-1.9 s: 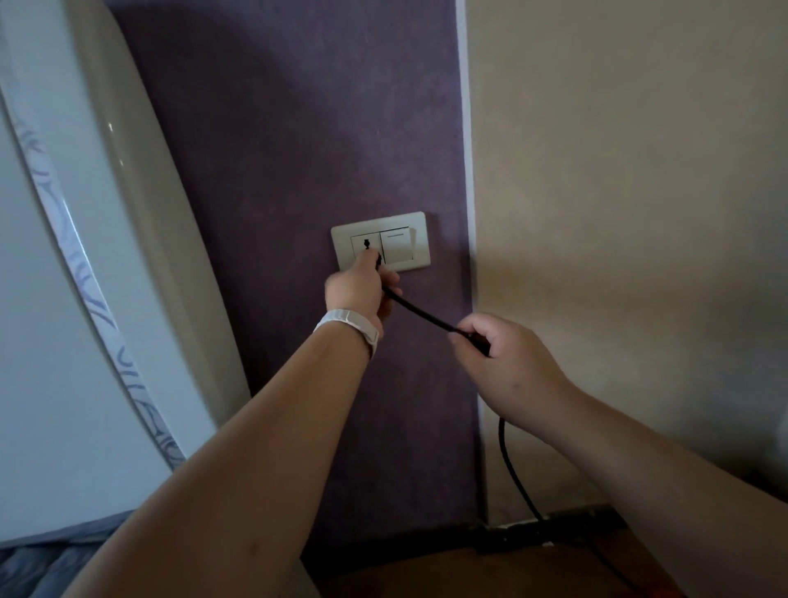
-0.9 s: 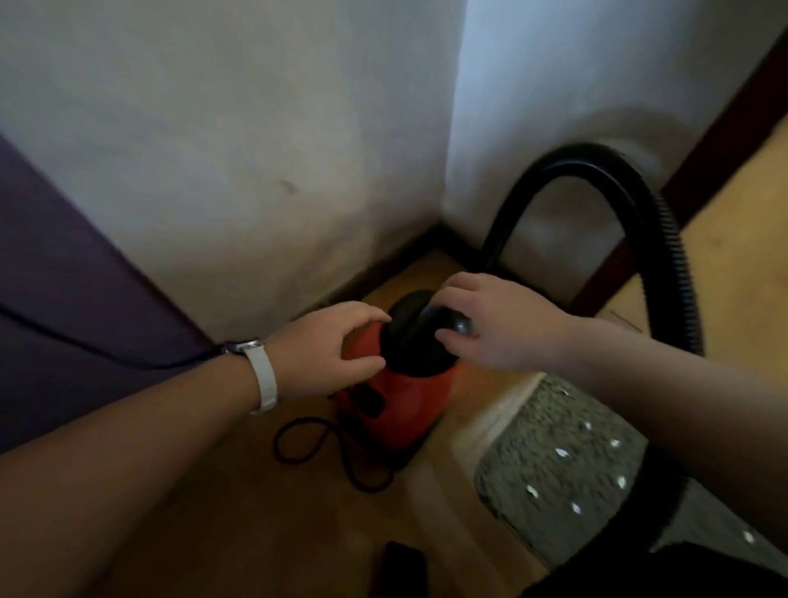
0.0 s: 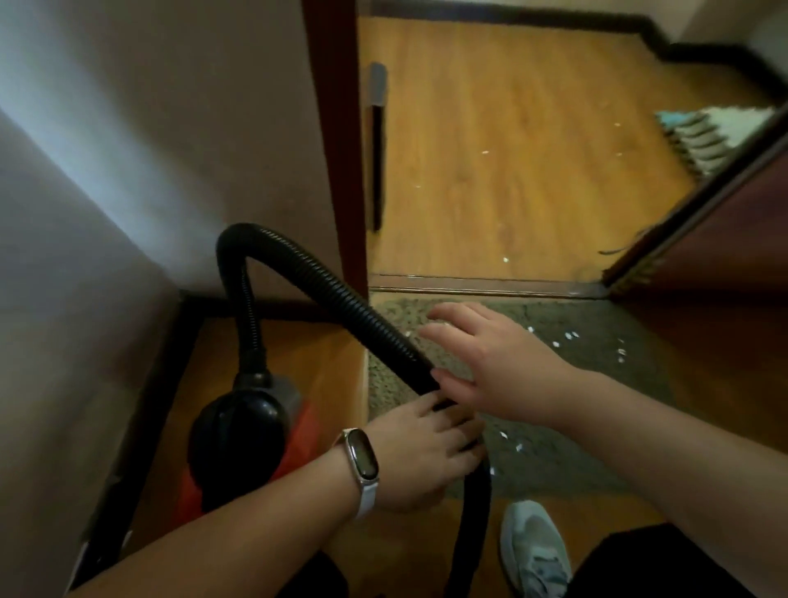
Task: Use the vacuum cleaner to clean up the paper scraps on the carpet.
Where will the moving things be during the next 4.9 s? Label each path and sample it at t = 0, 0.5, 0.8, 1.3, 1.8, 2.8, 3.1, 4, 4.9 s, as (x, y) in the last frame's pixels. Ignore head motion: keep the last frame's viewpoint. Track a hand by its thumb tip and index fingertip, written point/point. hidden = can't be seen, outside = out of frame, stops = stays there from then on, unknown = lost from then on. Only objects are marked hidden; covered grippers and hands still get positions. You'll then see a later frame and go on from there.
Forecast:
black vacuum hose with floor nozzle: (412, 367) (472, 484) (489, 422) (499, 417) (540, 468) (607, 459) (629, 430) (694, 551) (656, 496)
left hand: (439, 480)/(466, 446) (454, 475)/(440, 439) (458, 426)/(415, 387) (481, 483)/(412, 420) (549, 569)/(478, 529) (470, 449)/(417, 425) (522, 410)/(466, 369) (610, 536)/(536, 501) (539, 413)/(511, 385)
right hand: (435, 377)/(423, 336) (514, 398)/(506, 352) (500, 459)/(490, 398) (540, 411)/(540, 383) (618, 367)/(594, 345) (681, 371)/(686, 340) (672, 384)/(658, 379) (660, 439)/(648, 400) (671, 441)/(655, 411)

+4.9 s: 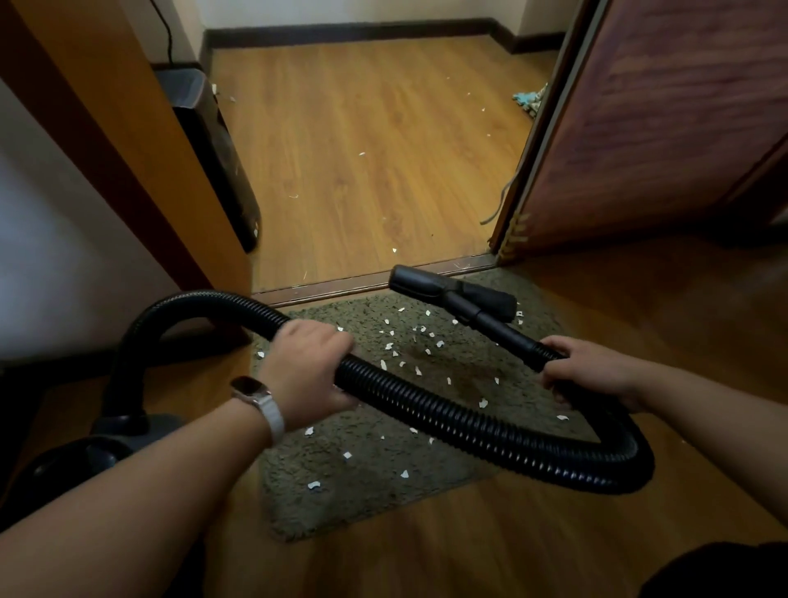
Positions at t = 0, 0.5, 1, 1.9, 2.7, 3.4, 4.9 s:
black vacuum hose with floor nozzle: (517, 449) (550, 505) (502, 547) (521, 550) (552, 565) (518, 555) (455, 531)
left hand: (382, 391)/(355, 368) (387, 524)/(373, 495) (317, 513)/(307, 503) (379, 465)/(379, 453) (402, 500)/(402, 469) (364, 329)/(321, 292) (205, 363)/(204, 349)
right hand: (541, 385)/(524, 359) (511, 394)/(501, 367) (528, 398)/(520, 383) (515, 375)/(509, 345) (508, 386)/(515, 377) (508, 372)/(504, 354) (440, 361)/(444, 344)

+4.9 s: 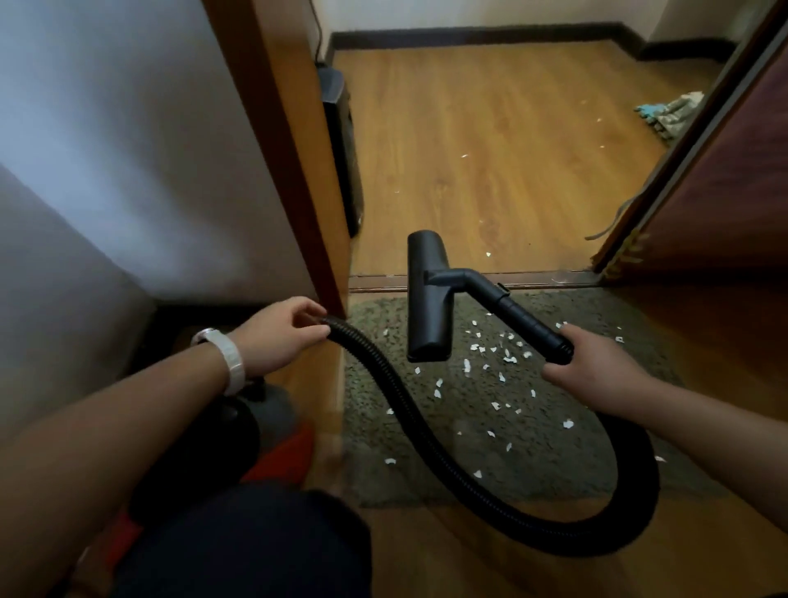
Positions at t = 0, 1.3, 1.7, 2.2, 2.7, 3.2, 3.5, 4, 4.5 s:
black vacuum hose with floor nozzle: (548, 535) (472, 465) (468, 474) (488, 581) (520, 526) (510, 533) (503, 552) (427, 523) (411, 515)
left hand: (330, 328)/(328, 317) (154, 578)/(149, 455) (165, 571)/(157, 449) (133, 510)/(109, 436) (342, 413)/(353, 389) (385, 428)/(390, 407) (382, 436)/(383, 406) (319, 436)/(307, 408) (315, 438)/(307, 407)
right hand: (543, 368)/(549, 351) (372, 405)/(364, 386) (379, 412)/(371, 391) (441, 400)/(434, 374) (509, 364)/(510, 343) (543, 390)/(548, 377) (528, 423)/(534, 411) (455, 399)/(465, 392) (410, 380)/(420, 372)

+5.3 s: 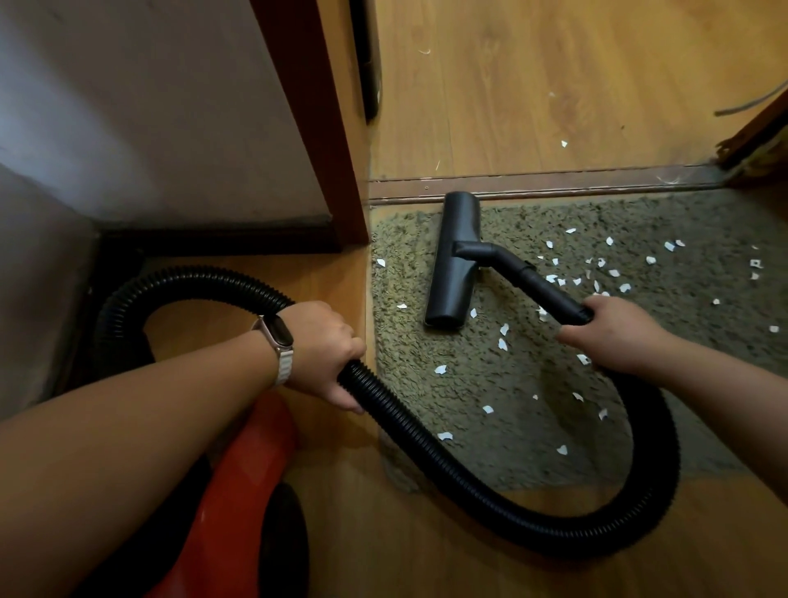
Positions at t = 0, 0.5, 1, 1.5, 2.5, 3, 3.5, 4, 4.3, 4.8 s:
black vacuum hose with floor nozzle: (548, 534) (521, 547) (543, 532) (531, 522) (594, 527) (553, 512) (574, 503) (538, 522) (564, 514) (553, 533)
left hand: (366, 409)/(346, 356) (360, 412)/(341, 358) (365, 409)/(344, 354) (365, 408)/(345, 355) (422, 430)/(406, 381) (412, 427)/(399, 377) (410, 415)/(395, 365) (397, 430)/(386, 379) stops
right hand: (556, 332)/(573, 331) (465, 315)/(481, 316) (516, 318)/(530, 314) (504, 324)/(517, 318) (612, 342)/(625, 335) (546, 320)/(556, 313) (601, 323)/(618, 317) (524, 331)/(535, 324) (581, 337)/(593, 333) (556, 351)/(563, 337)

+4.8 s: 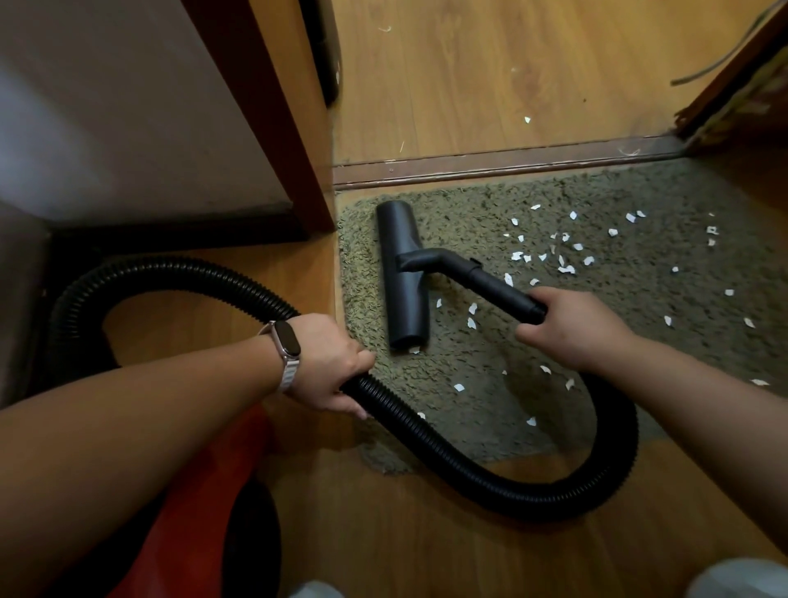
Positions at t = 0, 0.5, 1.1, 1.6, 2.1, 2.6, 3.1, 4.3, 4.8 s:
black vacuum hose with floor nozzle: (517, 499) (540, 479) (525, 517) (561, 539) (546, 543) (562, 521) (567, 523) (634, 495) (642, 542)
left hand: (368, 413)/(356, 364) (376, 407)/(358, 359) (366, 446)/(354, 391) (381, 444)/(369, 387) (378, 451)/(368, 395) (383, 442)/(372, 386) (388, 436)/(375, 380) (468, 492)/(430, 443) (475, 534)/(428, 491)
right hand: (518, 325)/(525, 312) (575, 330)/(580, 310) (543, 367)/(536, 345) (584, 386)/(568, 356) (555, 406)/(557, 385) (594, 368)/(594, 351) (595, 401)/(591, 382) (586, 354)/(576, 335) (567, 409)/(556, 386)

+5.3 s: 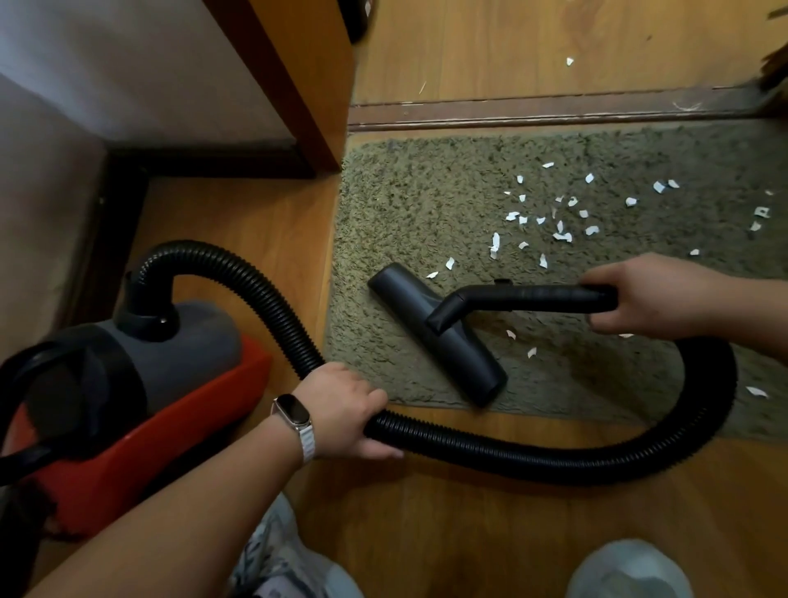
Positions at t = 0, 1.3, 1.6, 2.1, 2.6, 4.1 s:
black vacuum hose with floor nozzle: (566, 465) (625, 491) (641, 476) (647, 473) (621, 476) (599, 461)
left hand: (405, 450)/(369, 414) (456, 439)/(415, 400) (466, 431)/(420, 395) (467, 428)/(422, 395) (456, 433)/(414, 399) (462, 424)/(417, 391)
right hand: (591, 316)/(586, 302) (652, 357)/(636, 332) (689, 331)/(681, 315) (701, 316)/(699, 300) (668, 302)/(677, 292) (630, 301)/(640, 287)

